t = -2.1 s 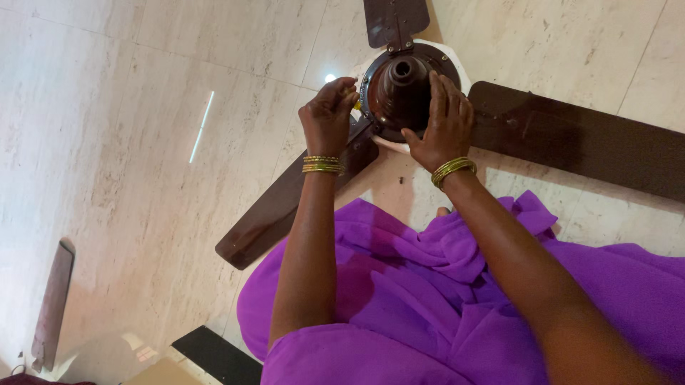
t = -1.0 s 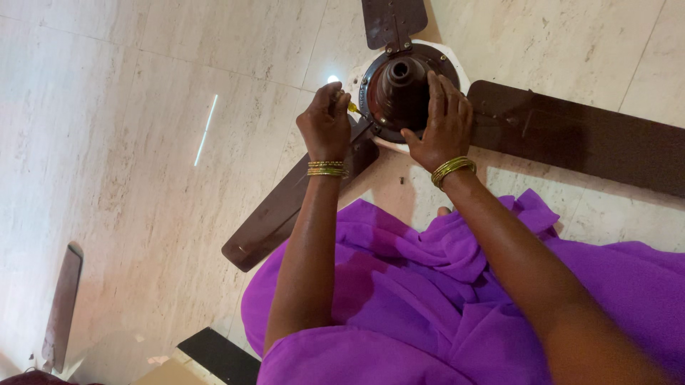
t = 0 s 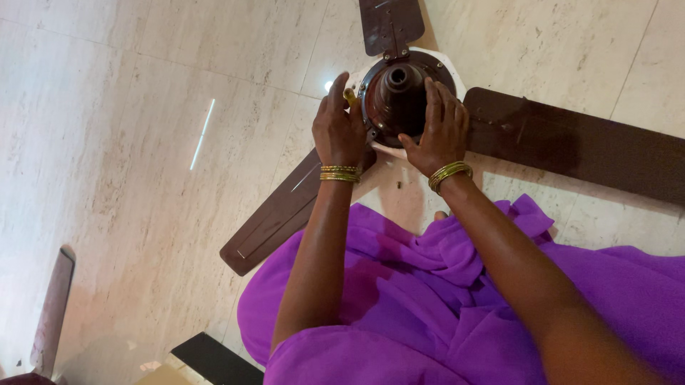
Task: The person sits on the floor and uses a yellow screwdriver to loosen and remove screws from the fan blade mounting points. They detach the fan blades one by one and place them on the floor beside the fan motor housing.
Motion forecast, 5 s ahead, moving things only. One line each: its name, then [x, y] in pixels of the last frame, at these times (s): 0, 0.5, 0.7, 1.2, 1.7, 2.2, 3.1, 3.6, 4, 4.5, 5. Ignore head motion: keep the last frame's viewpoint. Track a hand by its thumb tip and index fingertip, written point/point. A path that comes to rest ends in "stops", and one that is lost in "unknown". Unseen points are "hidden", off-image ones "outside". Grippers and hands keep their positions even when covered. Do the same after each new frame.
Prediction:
yellow screwdriver: [350, 98] [348, 111] [346, 110] [349, 118] [347, 118] [345, 121] stops
left hand: [355, 102]/[344, 78] [341, 107]/[331, 85] [353, 105]/[340, 93] [347, 113]/[336, 94] [339, 117]/[330, 90] [349, 119]/[334, 107] [347, 119]/[336, 102] [341, 119]/[323, 94] [341, 123]/[322, 86] [352, 118]/[339, 94] [348, 122]/[326, 88]

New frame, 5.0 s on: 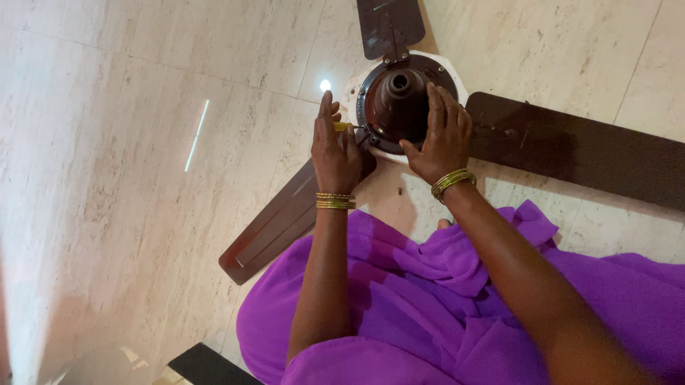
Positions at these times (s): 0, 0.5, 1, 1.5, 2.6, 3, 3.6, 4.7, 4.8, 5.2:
yellow screwdriver: [341, 127] [339, 130] [326, 139] [352, 126] [348, 126] [364, 130] [363, 127] [367, 131] [367, 129] [361, 127]
left hand: [347, 127]/[325, 93] [355, 125]/[330, 103] [302, 119]/[306, 105] [359, 126]/[357, 122] [357, 121]/[349, 130] [361, 133]/[359, 128] [363, 123]/[356, 132] [368, 128]/[356, 129] [368, 127]/[355, 130] [366, 123]/[356, 132]

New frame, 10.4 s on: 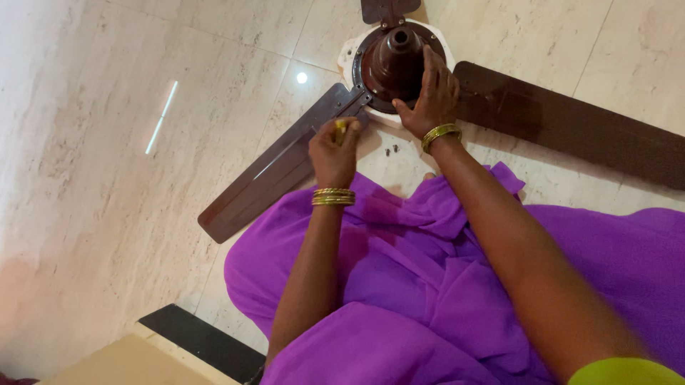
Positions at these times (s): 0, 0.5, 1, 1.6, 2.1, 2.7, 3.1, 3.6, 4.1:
yellow screwdriver: [341, 128] [307, 161] [306, 153] [337, 159] [338, 168] [343, 166] [346, 164] stops
brown fan blade: [281, 167] [281, 167] [280, 161] [302, 86] [533, 69] outside outside outside outside
left hand: [357, 127]/[355, 126] [319, 149]/[323, 152] [321, 141]/[323, 145] [360, 155]/[360, 154] [362, 165]/[361, 164] [367, 164]/[364, 166] stops
right hand: [395, 103]/[430, 46] [383, 109]/[394, 94] [361, 107]/[367, 109] [360, 46]/[359, 57] unknown

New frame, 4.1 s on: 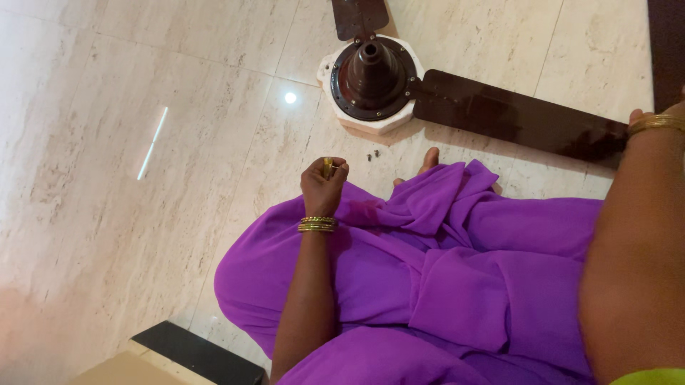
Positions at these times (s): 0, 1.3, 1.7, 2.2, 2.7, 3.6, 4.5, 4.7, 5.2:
yellow screwdriver: [327, 167] [347, 165] [395, 100] [405, 73] [393, 82] stops
brown fan blade: [669, 53] [634, 34] stops
left hand: [345, 165]/[343, 166] [350, 171]/[327, 133] [360, 192]/[335, 154] [356, 203]/[334, 158] [361, 205]/[335, 156] stops
right hand: [682, 93]/[667, 112] [349, 171]/[346, 159] [392, 100]/[396, 91] [408, 71]/[408, 59] [395, 81]/[394, 69] [398, 78]/[395, 64] [397, 78]/[396, 58] stops

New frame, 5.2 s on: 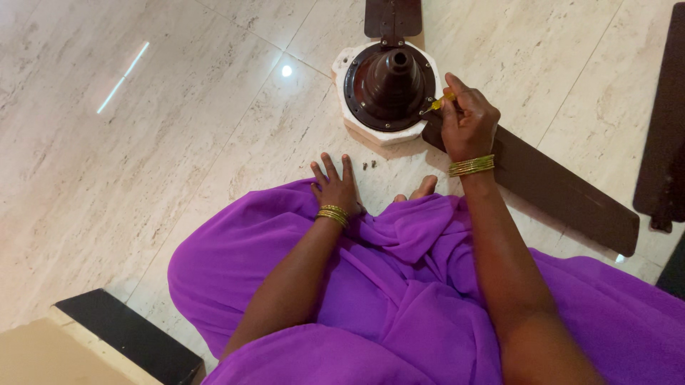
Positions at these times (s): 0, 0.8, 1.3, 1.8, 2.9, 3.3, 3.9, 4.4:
right hand: [446, 100]/[449, 73] [443, 101]/[442, 72] [438, 95]/[441, 74] [439, 95]/[447, 90] [442, 98]/[448, 84] [443, 92]/[452, 90] [441, 93]/[450, 85] [434, 96]/[447, 90]

